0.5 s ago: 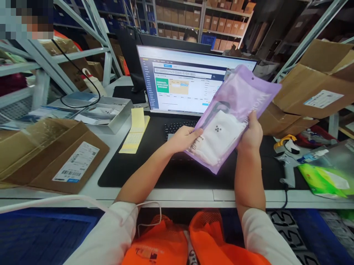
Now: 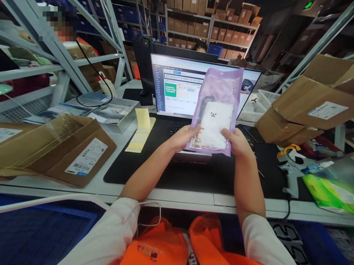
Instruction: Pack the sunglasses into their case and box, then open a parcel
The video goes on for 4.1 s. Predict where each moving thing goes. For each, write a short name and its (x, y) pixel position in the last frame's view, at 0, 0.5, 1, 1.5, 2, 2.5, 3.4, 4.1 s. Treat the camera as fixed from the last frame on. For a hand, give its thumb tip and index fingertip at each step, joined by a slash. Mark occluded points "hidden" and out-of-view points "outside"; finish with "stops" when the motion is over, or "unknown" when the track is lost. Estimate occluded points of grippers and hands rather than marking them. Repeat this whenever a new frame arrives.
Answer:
purple plastic pouch with white contents: (217, 112) (223, 89) (220, 91) (243, 102) (236, 105) (239, 107) (237, 113) (247, 107)
left hand: (203, 126)/(205, 134) (209, 140)/(201, 124) (207, 134)/(202, 129) (209, 144)/(202, 142) (202, 124)/(198, 119) (206, 127)/(202, 122) stops
right hand: (220, 130)/(214, 131) (213, 143)/(211, 141) (212, 136)/(209, 133) (230, 125)/(228, 121) (206, 129)/(209, 123) (207, 128)/(211, 118) (234, 118)/(231, 115) (229, 122)/(234, 120)

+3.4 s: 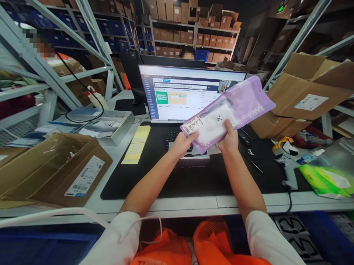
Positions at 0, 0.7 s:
purple plastic pouch with white contents: (228, 114) (236, 108)

